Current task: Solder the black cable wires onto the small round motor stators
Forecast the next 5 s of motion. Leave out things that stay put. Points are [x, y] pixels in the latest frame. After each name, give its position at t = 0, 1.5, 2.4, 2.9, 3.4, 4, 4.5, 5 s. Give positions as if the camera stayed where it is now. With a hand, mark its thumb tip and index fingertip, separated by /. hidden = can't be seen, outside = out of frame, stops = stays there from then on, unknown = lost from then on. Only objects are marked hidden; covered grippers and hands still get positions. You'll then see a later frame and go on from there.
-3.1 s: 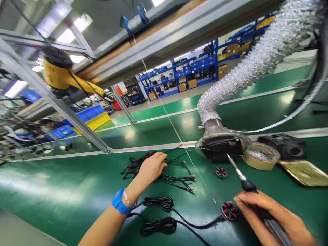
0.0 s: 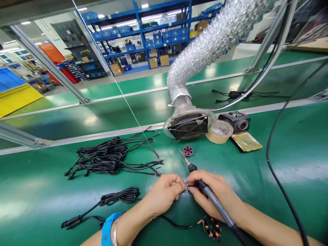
soldering iron: [208, 193] [249, 210] [253, 204] [210, 201] [210, 202] [213, 199] [212, 196] [250, 215]
thin silver solder wire: [123, 96] [128, 104] [129, 103] [126, 103] [130, 100] [128, 101] [129, 102] [130, 103]
right hand: [195, 187]/[189, 184] [227, 203]/[218, 196] [229, 194]/[220, 180] [196, 188]/[188, 189] [199, 192]/[188, 189] [198, 195]/[191, 188] [199, 189]/[189, 183] [231, 208]/[220, 198]

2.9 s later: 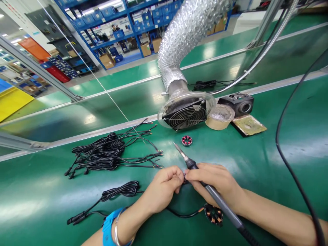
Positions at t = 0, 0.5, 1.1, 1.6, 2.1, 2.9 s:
soldering iron: [210, 190] [211, 191] [214, 188] [213, 186] [253, 203] [251, 204]
round motor stator with red coils: [187, 176] [188, 177] [193, 176] [190, 175] [193, 172] [193, 172]
right hand: [195, 178]/[187, 180] [199, 181]/[188, 179] [198, 185]/[190, 178] [199, 178]/[188, 174] [232, 196]/[220, 188] [232, 201]/[220, 193]

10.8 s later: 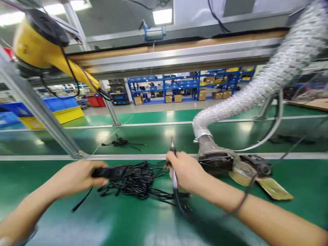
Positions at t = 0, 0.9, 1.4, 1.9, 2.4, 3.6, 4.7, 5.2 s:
soldering iron: [174, 171] [168, 119] [256, 200] [237, 234] [238, 239] [238, 237] hidden hidden
round motor stator with red coils: hidden hidden [214, 187] [226, 228] [226, 232] [227, 236] hidden hidden
bundled black cable: [110, 172] [119, 138] stops
bundled black cable: [113, 176] [114, 141] stops
bundled black cable: hidden hidden hidden hidden hidden hidden [130, 191] [132, 213]
thin silver solder wire: [128, 120] [128, 115] [174, 115] [167, 116] [167, 122] [163, 118] [164, 150] [172, 159]
left hand: [114, 169]/[109, 165] [130, 146]/[133, 153] [219, 194]/[208, 185] [222, 222]/[214, 231] [221, 222]/[212, 231] [223, 234]/[220, 240] [155, 203]/[154, 201] [169, 239]/[166, 234]
right hand: [175, 167]/[170, 161] [163, 115]/[166, 116] [243, 195]/[235, 191] [229, 237]/[224, 223] [229, 242]/[225, 227] outside/[228, 229] unknown

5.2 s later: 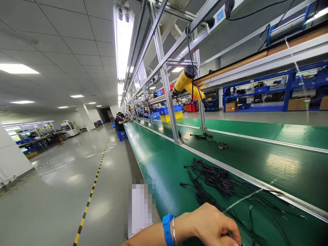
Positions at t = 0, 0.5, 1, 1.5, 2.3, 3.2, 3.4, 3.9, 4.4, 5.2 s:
bundled black cable: [205, 195] [209, 205] [229, 224] [235, 224] [230, 222] stops
thin silver solder wire: [272, 182] [278, 154] [285, 126] [276, 135] [285, 131] [280, 139] [281, 144] [281, 149] stops
left hand: outside/[234, 245] outside outside outside outside outside outside outside outside outside

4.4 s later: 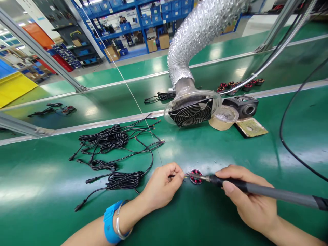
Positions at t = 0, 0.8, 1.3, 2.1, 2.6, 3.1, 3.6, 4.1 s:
soldering iron: [246, 187] [251, 195] [207, 186] [252, 196] [252, 198] [256, 206] [236, 188] [207, 188]
round motor stator with red coils: [196, 176] [196, 176] [189, 176] [195, 176] [195, 176] [195, 176] [197, 178] [192, 177]
thin silver solder wire: [126, 83] [125, 82] [123, 81] [114, 85] [113, 84] [112, 85] [115, 79] [113, 76]
left hand: [183, 175]/[182, 181] [182, 174]/[181, 181] [184, 175]/[181, 184] [184, 174]/[181, 184] [184, 174]/[181, 184] [184, 175]/[181, 184] [185, 176]/[184, 184] [185, 185]/[185, 188]
right hand: [223, 180]/[218, 177] [231, 187]/[222, 177] [193, 176]/[185, 175] [231, 188]/[223, 182] [230, 190]/[222, 184] [237, 200]/[227, 192] [220, 185]/[212, 173] [197, 185]/[189, 183]

